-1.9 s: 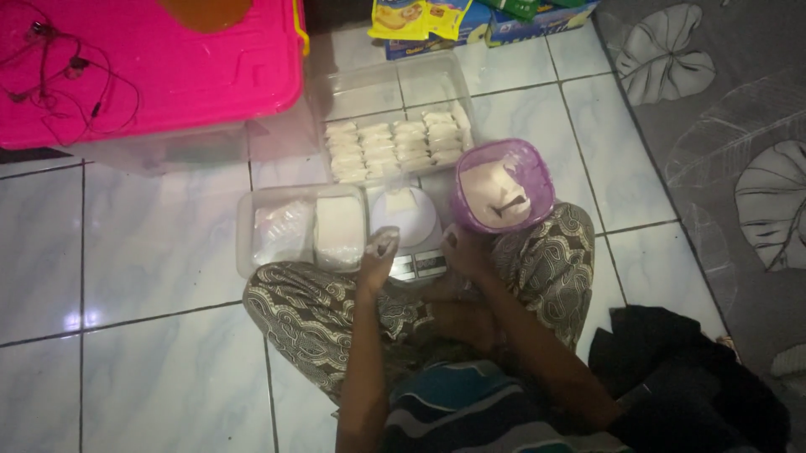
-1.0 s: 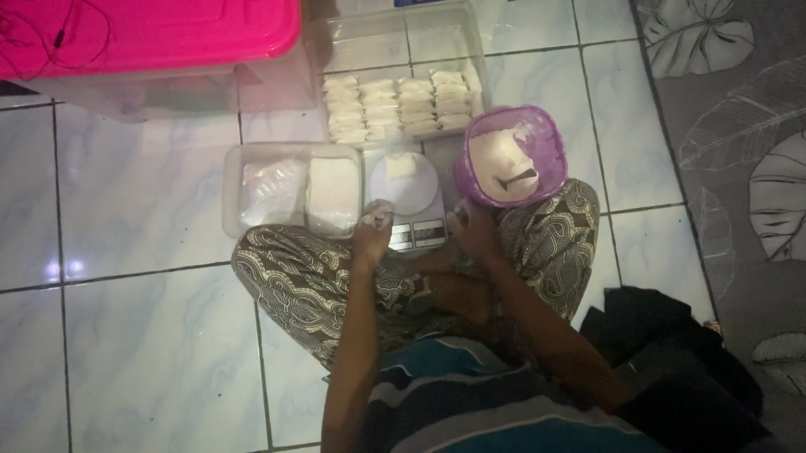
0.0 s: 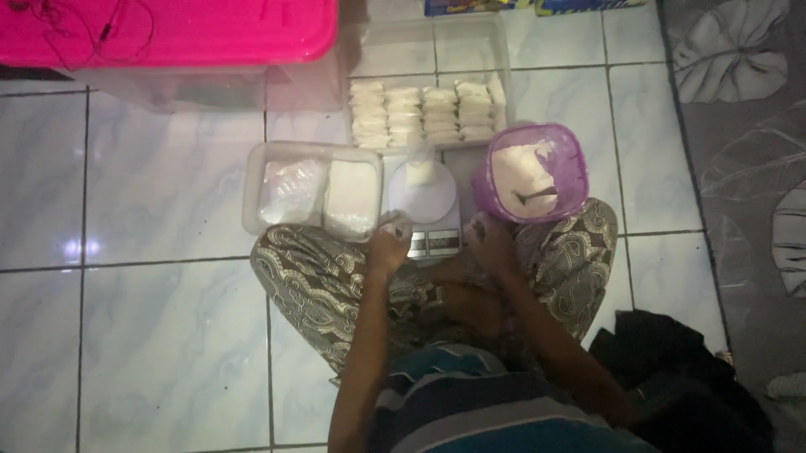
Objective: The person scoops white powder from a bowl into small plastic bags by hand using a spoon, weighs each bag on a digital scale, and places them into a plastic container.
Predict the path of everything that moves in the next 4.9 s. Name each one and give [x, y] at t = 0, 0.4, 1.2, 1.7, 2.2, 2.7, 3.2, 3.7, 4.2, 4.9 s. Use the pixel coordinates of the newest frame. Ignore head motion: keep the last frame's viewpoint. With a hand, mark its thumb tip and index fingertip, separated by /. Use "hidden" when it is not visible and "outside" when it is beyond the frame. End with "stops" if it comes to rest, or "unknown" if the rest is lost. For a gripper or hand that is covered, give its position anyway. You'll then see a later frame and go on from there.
left hand: [417, 229]/[408, 236] [417, 232]/[408, 242] [415, 234]/[410, 243] [405, 227]/[408, 212] [405, 232]/[406, 217] [418, 214]/[412, 200] [485, 129]/[484, 106] [414, 171]/[401, 154] [432, 170]/[405, 152] [439, 187]/[423, 148]
right hand: [467, 233]/[472, 227] [470, 237]/[474, 227] [463, 237]/[469, 227] [456, 242]/[463, 234] [458, 246]/[460, 240] [466, 241]/[473, 230] [461, 252]/[466, 241] [447, 251]/[454, 238] [451, 196]/[461, 182] [446, 195]/[461, 168]

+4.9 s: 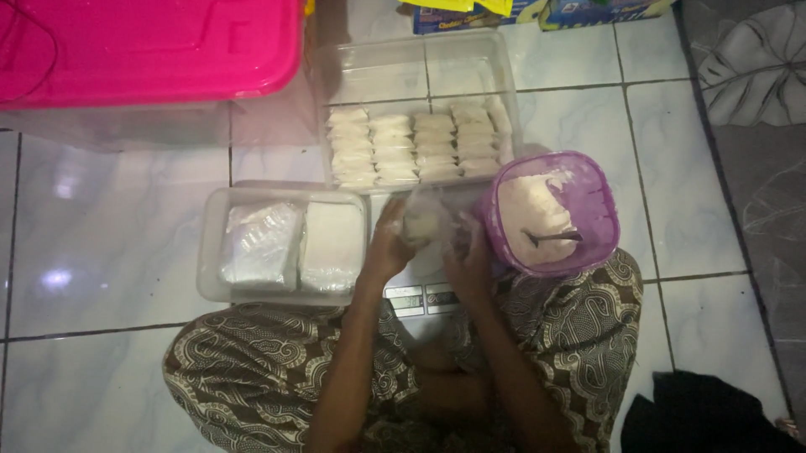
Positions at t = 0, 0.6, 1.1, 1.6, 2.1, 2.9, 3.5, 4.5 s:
small plastic bag filled with white powder: [422, 220] [429, 234] [430, 250] stops
left hand: [437, 242]/[415, 194] [432, 258]/[427, 223] [427, 270]/[429, 245] [418, 261]/[424, 246] [418, 253]/[420, 248] [416, 243]/[410, 235] [417, 238]/[412, 229] [432, 246]/[424, 240]
right hand: [446, 249]/[463, 216] [431, 254]/[449, 233] [441, 261]/[451, 243] [447, 250]/[451, 240] [448, 249]/[453, 241] [458, 273]/[450, 256] [448, 251]/[446, 250] [441, 247]/[443, 240]

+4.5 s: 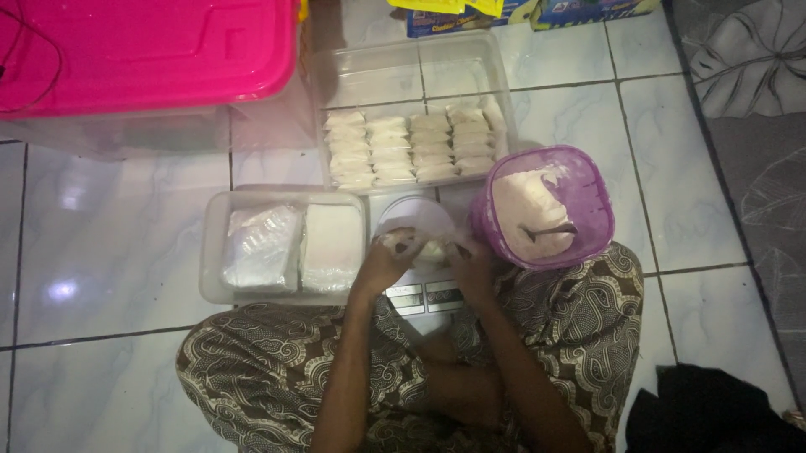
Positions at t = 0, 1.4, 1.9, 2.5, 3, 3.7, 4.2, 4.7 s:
small plastic bag filled with white powder: [428, 249] [425, 248] [421, 246] [396, 196] [376, 105] [389, 112] stops
left hand: [428, 241]/[421, 236] [430, 245]/[425, 233] [428, 258]/[421, 233] [383, 209]/[373, 196] [377, 205]/[373, 195] [383, 213]/[376, 194] [382, 202]/[375, 198] [393, 214]/[389, 207]
right hand: [439, 243]/[440, 237] [451, 250]/[451, 259] [426, 262]/[439, 236] [400, 213]/[408, 187] [386, 101]/[381, 87] [385, 132]/[370, 107] [375, 151]/[374, 124] [441, 263]/[455, 246]

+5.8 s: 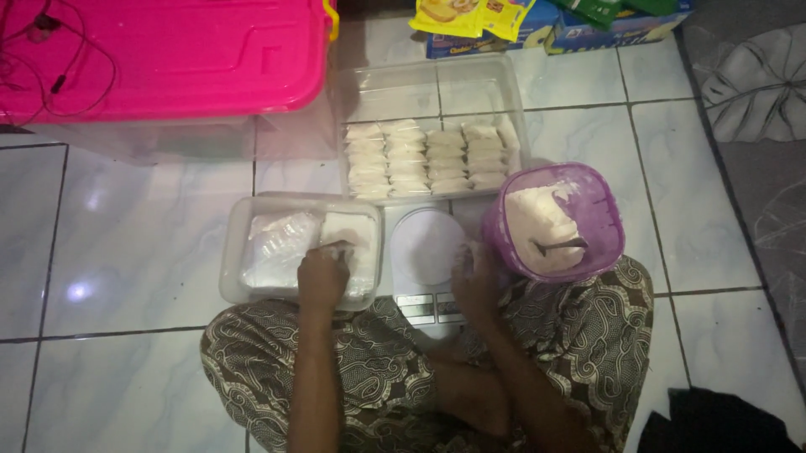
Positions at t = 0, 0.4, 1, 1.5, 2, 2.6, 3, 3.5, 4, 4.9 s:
small clear plastic bag: [346, 245] [346, 245] [434, 241] [440, 264] [438, 269] [434, 269] stops
left hand: [350, 256]/[349, 262] [344, 234]/[345, 230] [412, 237]/[406, 231] [440, 249]/[440, 238] [440, 250]/[440, 244] [431, 252]/[435, 249] [429, 255]/[434, 248] [430, 256]/[434, 253] [432, 248]/[433, 252] [443, 276]/[426, 227]
right hand: [460, 254]/[466, 244] [458, 256]/[461, 245] [464, 261]/[455, 251] [448, 261]/[453, 262] [441, 260]/[445, 254] [443, 262]/[446, 268] [444, 265]/[444, 269] [440, 267]/[444, 269] [445, 268]/[444, 260] [446, 266]/[444, 260]

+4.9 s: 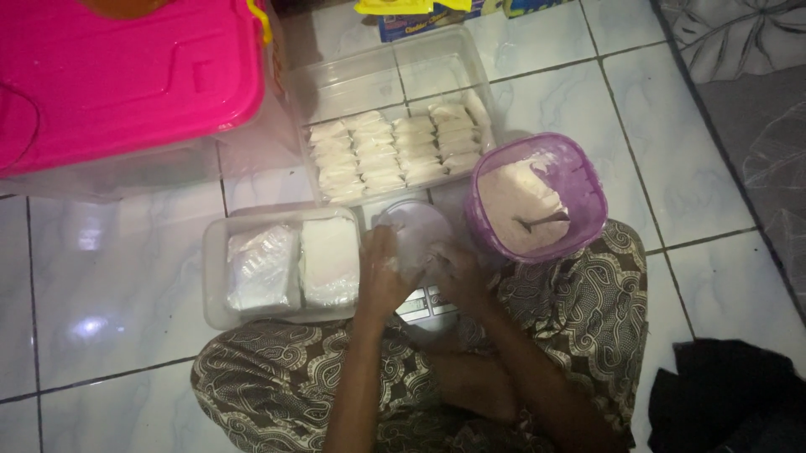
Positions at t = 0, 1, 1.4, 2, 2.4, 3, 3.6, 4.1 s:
left hand: [427, 270]/[402, 223] [426, 260]/[417, 240] [431, 259]/[417, 242] [423, 255]/[410, 236] [429, 255]/[419, 233] [423, 261]/[418, 239] [427, 257]/[406, 224] [429, 261]/[405, 227]
right hand: [431, 258]/[428, 252] [417, 266]/[428, 237] [425, 274]/[425, 237] [424, 269]/[429, 237] [411, 277]/[417, 251] [417, 269]/[412, 254] [434, 253]/[438, 235] [509, 249]/[531, 246]

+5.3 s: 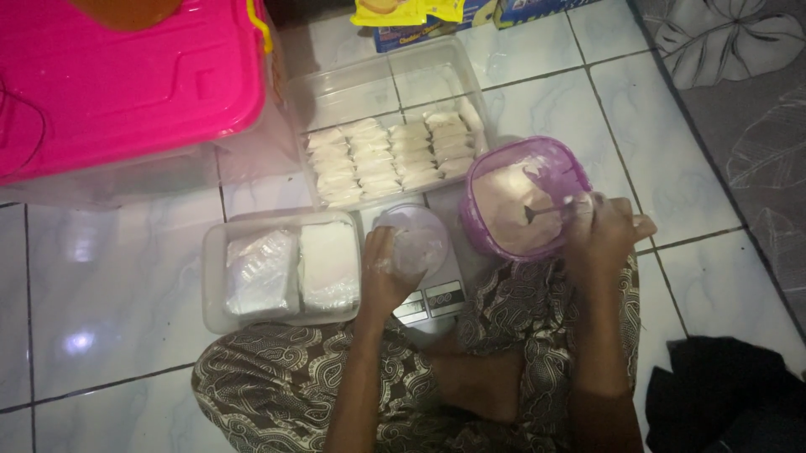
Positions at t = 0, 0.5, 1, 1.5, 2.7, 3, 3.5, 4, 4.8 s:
metal spoon: [554, 209] [549, 205] [562, 206] [552, 205] [551, 210] [567, 208] [536, 218] [497, 231] [439, 265]
right hand: [582, 202]/[583, 218] [569, 206]/[571, 208] [600, 204]/[590, 212] [570, 209]/[577, 214] [580, 202]/[583, 216] [609, 204]/[593, 220] [583, 202]/[564, 229] [535, 216]/[531, 241] [448, 280]/[448, 271]

